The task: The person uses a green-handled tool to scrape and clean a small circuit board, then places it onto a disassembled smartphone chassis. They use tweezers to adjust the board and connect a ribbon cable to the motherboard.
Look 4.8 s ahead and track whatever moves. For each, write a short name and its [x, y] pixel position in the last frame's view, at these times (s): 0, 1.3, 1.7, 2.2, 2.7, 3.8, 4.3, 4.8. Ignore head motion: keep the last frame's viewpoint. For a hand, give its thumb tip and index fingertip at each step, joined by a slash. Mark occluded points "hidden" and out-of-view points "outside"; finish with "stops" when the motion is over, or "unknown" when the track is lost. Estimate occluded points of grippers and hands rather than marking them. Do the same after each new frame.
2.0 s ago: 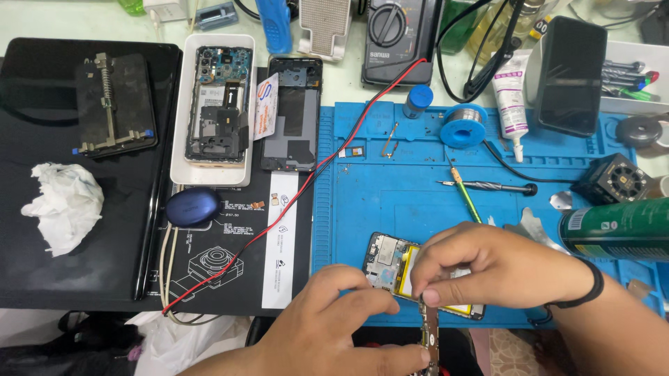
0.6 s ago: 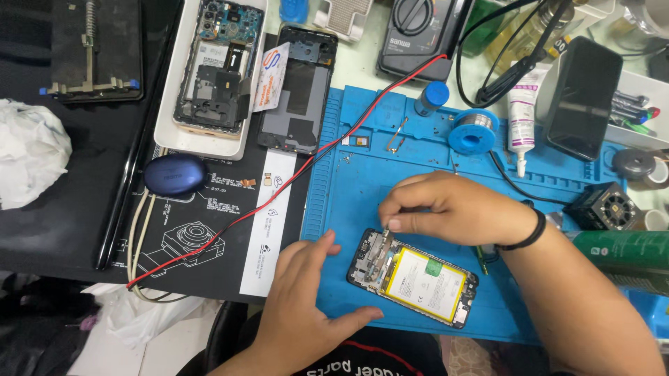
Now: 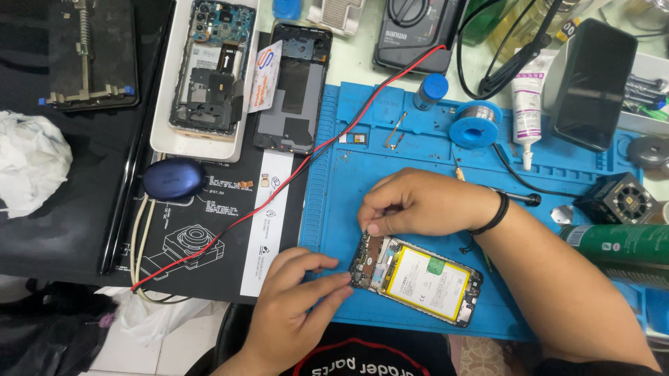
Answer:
left hand: [348, 294]/[346, 278] [352, 298]/[343, 276] [361, 287]/[354, 265] [358, 287]/[354, 263] [349, 287]/[349, 268] [353, 287]/[352, 271] stops

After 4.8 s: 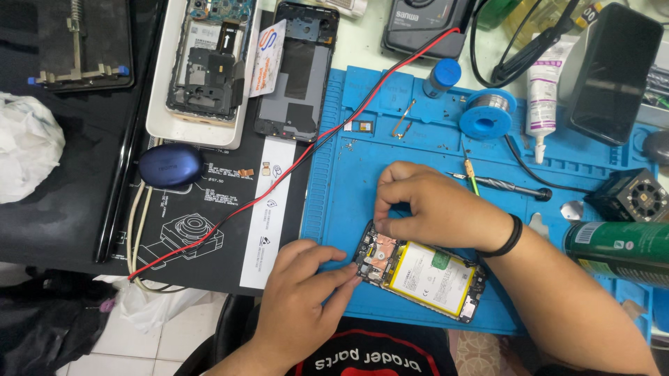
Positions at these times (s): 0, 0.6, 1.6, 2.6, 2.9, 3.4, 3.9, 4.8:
left hand: [354, 282]/[354, 268] [353, 281]/[351, 266] [365, 305]/[358, 272] [363, 300]/[355, 268] [363, 301]/[355, 269] [362, 302]/[353, 271] [361, 301]/[354, 271] [373, 317]/[368, 249]
right hand: [381, 234]/[383, 224] [378, 239]/[381, 223] [374, 247]/[381, 226] [373, 242]/[383, 228] [373, 243]/[379, 227] [373, 245]/[378, 225] [405, 259]/[379, 234] [405, 266]/[391, 238]

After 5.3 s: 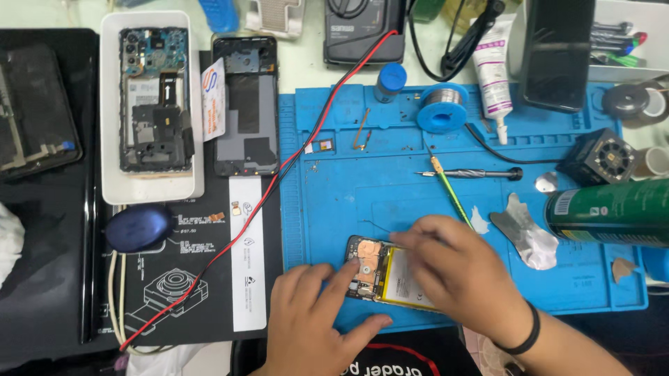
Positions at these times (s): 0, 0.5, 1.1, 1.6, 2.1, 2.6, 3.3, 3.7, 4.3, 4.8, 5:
silver and black precision screwdriver: [473, 173] [471, 176] [459, 182] [445, 286] [438, 304] [441, 319] [422, 234] [388, 229] [360, 234] [345, 238] hidden
left hand: [383, 323]/[352, 264] [373, 317]/[340, 268] [353, 303]/[334, 274] [374, 292]/[333, 227] [368, 321]/[316, 245] [386, 336]/[371, 282] [392, 313]/[361, 248] [392, 316]/[362, 243] [392, 324]/[357, 247] stops
right hand: [415, 257]/[398, 235] [478, 185]/[485, 172] [457, 190]/[465, 175] [451, 302]/[450, 277] [448, 323]/[443, 297] [458, 328]/[446, 308] [472, 254]/[455, 227] [424, 254]/[408, 226] [424, 261]/[380, 226] [398, 257]/[367, 227] [391, 253]/[361, 221]

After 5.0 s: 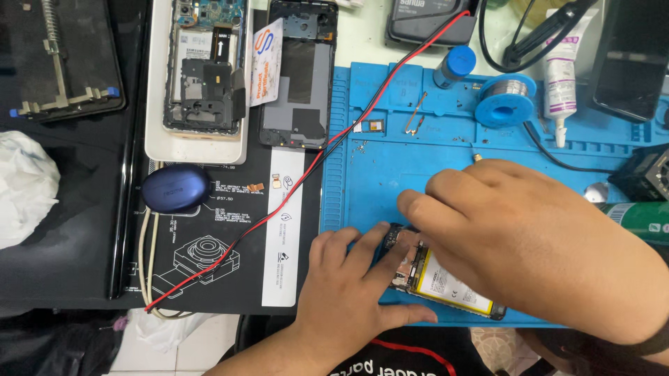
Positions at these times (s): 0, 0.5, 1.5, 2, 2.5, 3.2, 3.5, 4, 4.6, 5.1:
silver and black precision screwdriver: hidden hidden [428, 221] [433, 203] [433, 210] [425, 215] stops
small phone camera module: [276, 182] [276, 182] [276, 182] [276, 182] [276, 182] [276, 182] [276, 182] [276, 182] [363, 228] [444, 271]
left hand: [432, 320]/[407, 238] [432, 318]/[407, 241] [424, 321]/[408, 262] [427, 324]/[409, 264] [417, 308]/[396, 262] [383, 274]/[357, 242] [379, 275]/[358, 240] [396, 274]/[377, 252] [389, 281]/[373, 258] [411, 294]/[405, 257]
right hand: [447, 246]/[421, 208] [449, 250]/[446, 236] [461, 235]/[475, 219] [453, 226]/[455, 208] [448, 237]/[466, 226] [410, 141]/[406, 127] [457, 119]/[457, 104] [295, 184]/[298, 175] [293, 177]/[291, 168] [458, 264]/[447, 257]

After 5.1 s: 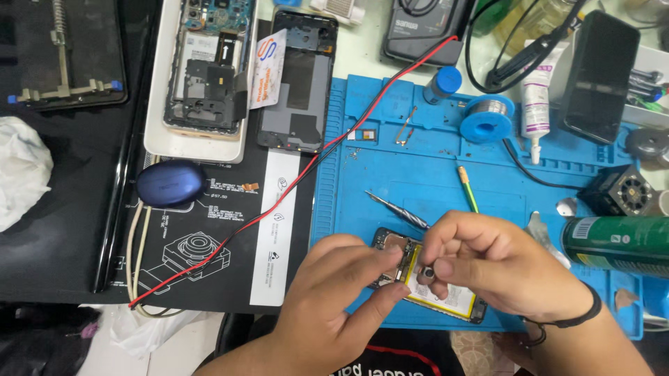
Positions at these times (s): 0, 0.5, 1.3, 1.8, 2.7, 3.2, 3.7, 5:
small phone camera module: [428, 274] [428, 293] [384, 279] [378, 277] stops
left hand: [397, 292]/[393, 256] [412, 308]/[414, 289] [360, 298]/[352, 254] [364, 299]/[358, 262] [369, 327]/[364, 298] [369, 328]/[358, 287] [369, 333]/[351, 276] [371, 329]/[353, 272]
right hand: [441, 266]/[431, 260] [444, 292]/[430, 282] [398, 298]/[385, 281] [395, 288]/[377, 267] [411, 317]/[433, 298] [400, 280]/[408, 254] [389, 361]/[400, 331] [376, 322]/[373, 289]

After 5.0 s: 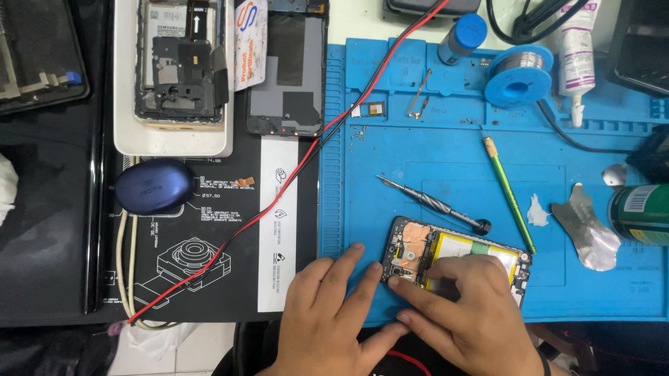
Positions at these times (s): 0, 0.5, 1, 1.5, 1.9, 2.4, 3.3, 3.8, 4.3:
left hand: [399, 328]/[373, 268] [403, 331]/[375, 269] [400, 328]/[374, 269] [393, 326]/[376, 266] [395, 268]/[380, 212] [381, 270]/[366, 208] [377, 289]/[369, 220] [381, 287]/[375, 220] [386, 286]/[380, 219]
right hand: [404, 320]/[398, 285] [412, 327]/[406, 289] [409, 329]/[400, 288] [411, 319]/[408, 274] [412, 314]/[408, 296] [417, 292]/[404, 277] [412, 306]/[400, 284] [420, 307]/[407, 281] [423, 317]/[407, 288]

